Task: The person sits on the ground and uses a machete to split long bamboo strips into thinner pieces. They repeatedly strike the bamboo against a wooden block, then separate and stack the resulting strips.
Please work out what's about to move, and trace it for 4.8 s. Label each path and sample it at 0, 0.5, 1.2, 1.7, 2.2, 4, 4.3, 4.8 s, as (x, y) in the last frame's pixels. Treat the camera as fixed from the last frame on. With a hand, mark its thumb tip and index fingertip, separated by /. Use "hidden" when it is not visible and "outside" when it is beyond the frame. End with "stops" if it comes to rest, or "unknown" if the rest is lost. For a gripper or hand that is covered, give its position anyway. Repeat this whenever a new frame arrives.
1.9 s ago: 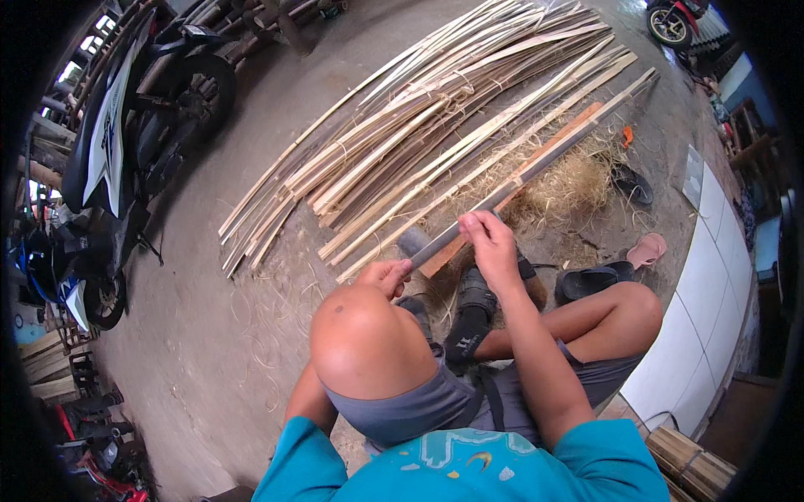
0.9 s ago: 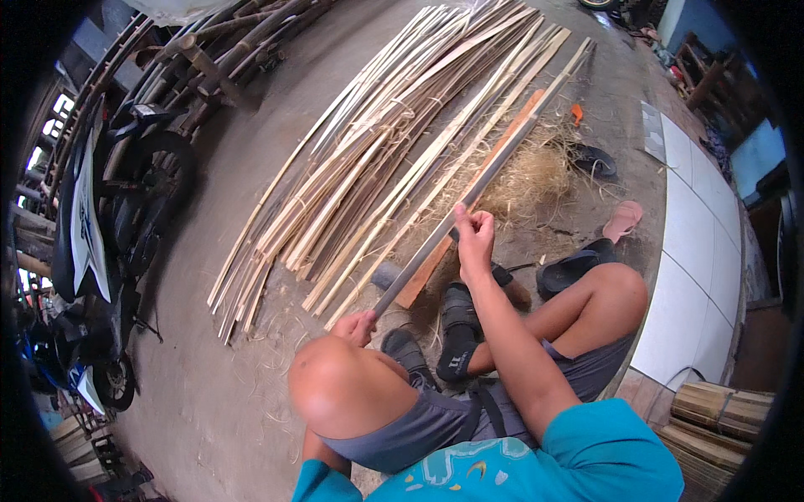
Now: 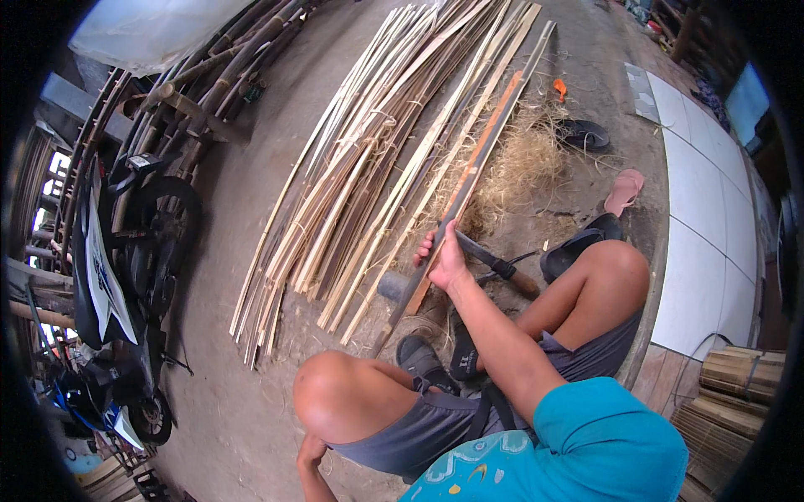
bundle of dark bamboo strips: (455, 211) (452, 214) (459, 205) (424, 171) (434, 205) (423, 214) (421, 206) (435, 216)
short thin bamboo tie: hidden hidden hidden hidden hidden (400, 243) (401, 246) (425, 259)
left hand: (332, 429)/(334, 421) (354, 313)/(353, 310) (405, 313)/(412, 323) (374, 240)/(377, 260) (389, 255)/(390, 274) (401, 251)/(408, 260) (405, 251)/(402, 262) (430, 283)/(429, 283)
right hand: (460, 219)/(434, 237) (425, 235)/(422, 264) (451, 235)/(424, 251) (445, 211)/(453, 188) (559, 233)/(558, 225) (423, 277)/(423, 283) (426, 273)/(430, 267) (427, 255)/(427, 252)

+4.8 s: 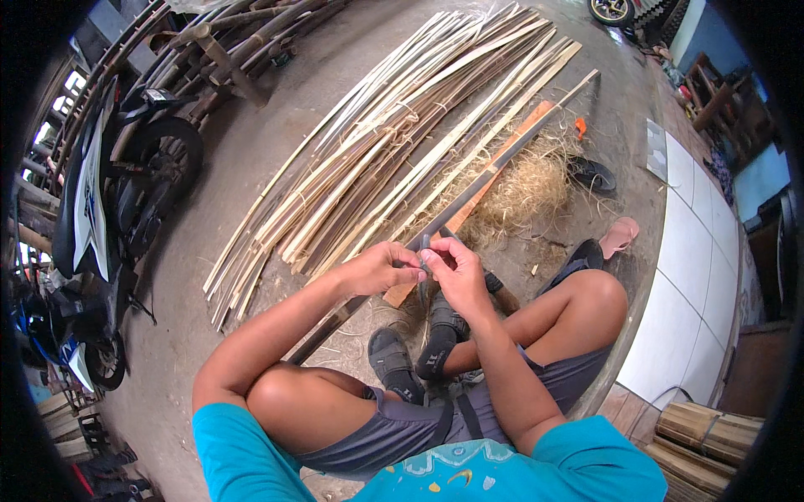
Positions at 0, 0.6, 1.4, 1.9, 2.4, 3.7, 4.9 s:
bundle of dark bamboo strips: (446, 216) (441, 215) (443, 213) (442, 212) (441, 212) (440, 212) (431, 227)
short thin bamboo tie: (426, 255) (425, 271) (422, 261) (423, 290) (418, 270) (418, 276) (416, 264)
left hand: (427, 278)/(424, 278) (420, 256)/(419, 255) (418, 256)/(416, 260) (418, 258)/(419, 259) (421, 263)/(419, 265) (408, 254)/(406, 257) (405, 244)/(407, 247)
right hand: (429, 251)/(428, 249) (428, 258)/(430, 252) (426, 260)/(429, 252) (425, 261)/(426, 257) (424, 261)/(426, 257) (458, 252)/(459, 245) (453, 233)/(443, 252)

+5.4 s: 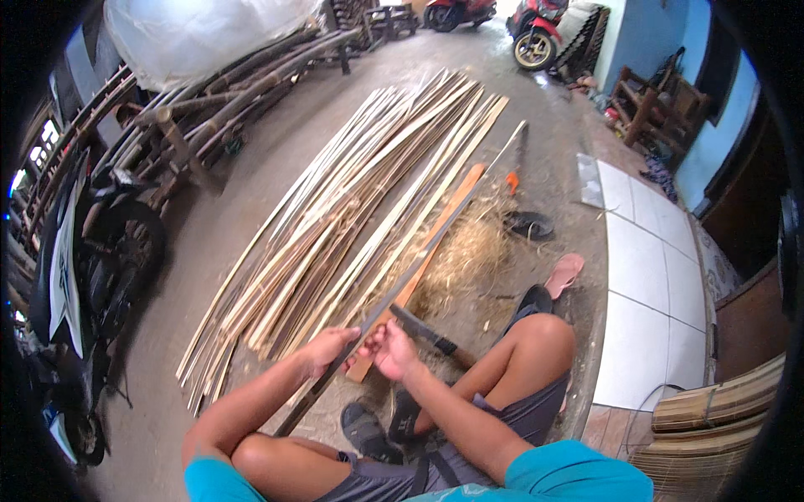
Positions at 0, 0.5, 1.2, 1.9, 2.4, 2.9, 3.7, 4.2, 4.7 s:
bundle of dark bamboo strips: (392, 296) (388, 302) (388, 303) (391, 313) (387, 310) (387, 309) (395, 313) (398, 306) (394, 303)
short thin bamboo tie: hidden hidden hidden (375, 337) (370, 334) (374, 331) (370, 333) (377, 332) (384, 323)
left hand: (355, 332)/(363, 343) (360, 321)/(367, 328) (365, 336)/(367, 341) (370, 333)/(374, 333) (370, 338)/(362, 327) (358, 320)/(362, 328) (365, 330)/(360, 331) (380, 340)/(380, 328) (371, 328)/(374, 329)
right hand: (387, 320)/(379, 333) (388, 324)/(383, 332) (366, 346)/(355, 339) (385, 334)/(386, 329) (380, 331)/(374, 334) (382, 334)/(383, 338) (371, 336)/(376, 340) (383, 325)/(380, 330) (409, 317)/(406, 308)

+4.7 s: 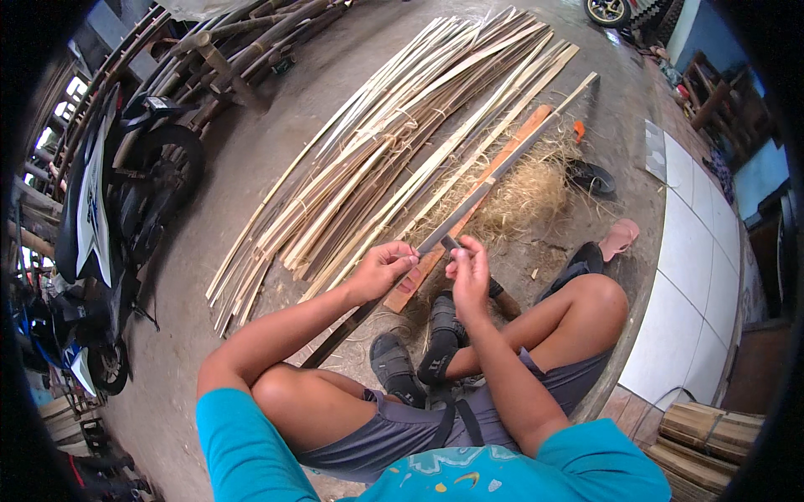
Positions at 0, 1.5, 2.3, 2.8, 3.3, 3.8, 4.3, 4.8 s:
bundle of dark bamboo strips: (440, 233) (438, 239) (443, 238) (441, 238) (429, 229) (346, 179) (279, 193) (305, 171)
short thin bamboo tie: (427, 254) (411, 265) (417, 264) (413, 264) (401, 257) (306, 262) hidden hidden
left hand: (413, 258)/(415, 260) (413, 265)/(414, 264) (417, 268)/(415, 265) (411, 262)/(407, 263) (392, 262)/(384, 251) (282, 324)/(278, 320) (261, 232)/(260, 237) (278, 212)/(272, 212)
right hand: (455, 250)/(452, 240) (420, 269)/(418, 263) (424, 261)/(421, 263) (425, 261)/(426, 263) (433, 219)/(435, 220) (317, 215)/(331, 199) (386, 241)/(378, 215) (528, 256)/(531, 245)

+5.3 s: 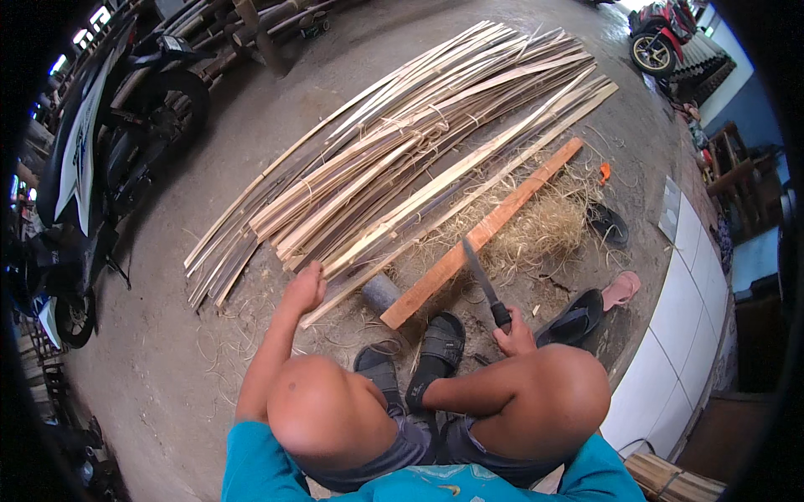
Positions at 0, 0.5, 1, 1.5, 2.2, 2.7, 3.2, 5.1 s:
machete: (489, 289) (468, 280) (464, 277) (463, 256) (533, 276) (457, 324) (471, 280) (452, 281)
pale bamboo strip: (433, 191) (477, 226) (472, 220) (465, 203) (474, 101) hidden hidden hidden
long pale bamboo slat: hidden hidden hidden hidden hidden (517, 228) (509, 225) (498, 225)
left hand: (330, 283)/(322, 269) (363, 317)/(357, 309) (366, 315)/(358, 305) (366, 288)/(360, 279) (359, 183)/(352, 180) (460, 258)/(449, 251) (503, 231)/(496, 234) (505, 221)/(501, 227)
right hand: (495, 330)/(508, 315) (480, 325)/(486, 299) (479, 312)/(485, 287) (481, 286)/(487, 267) (513, 292)/(515, 288) (456, 336)/(453, 331) (473, 315)/(475, 309) (444, 359)/(443, 351)

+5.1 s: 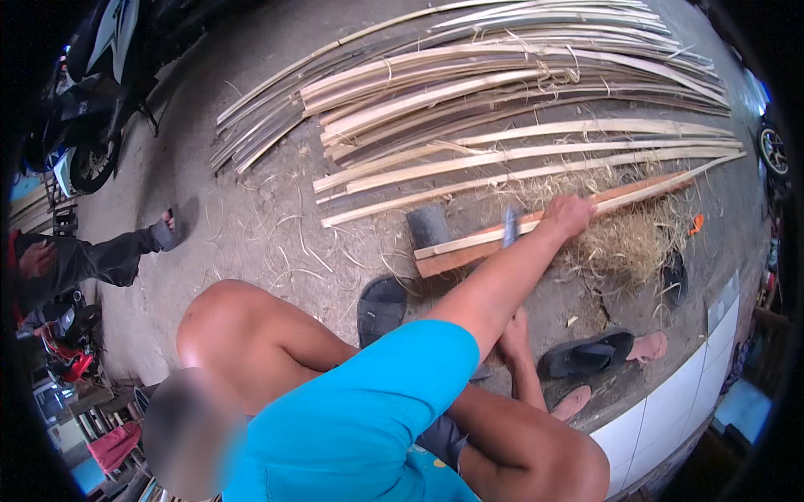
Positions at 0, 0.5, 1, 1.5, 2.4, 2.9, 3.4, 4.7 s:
machete: (510, 245) (513, 283) (473, 270) (474, 277) (499, 246) (463, 258) (526, 284) (443, 279)
long pale bamboo slat: (584, 208) (592, 219) (580, 221) (582, 224) (587, 208) (590, 206) (605, 220) (557, 223)
left hand: (592, 209)/(584, 210) (550, 210)/(549, 207) (551, 224)/(551, 214) (566, 232)/(566, 219) (582, 209)/(572, 212) (573, 210)/(564, 210) (469, 187)/(466, 182) (407, 260)/(396, 271)
right hand: (461, 326)/(463, 313) (501, 301)/(500, 302) (471, 323)/(470, 319) (476, 327)/(475, 321) (476, 314)/(473, 310) (462, 319)/(460, 320) (507, 303)/(515, 292) (479, 302)/(486, 284)

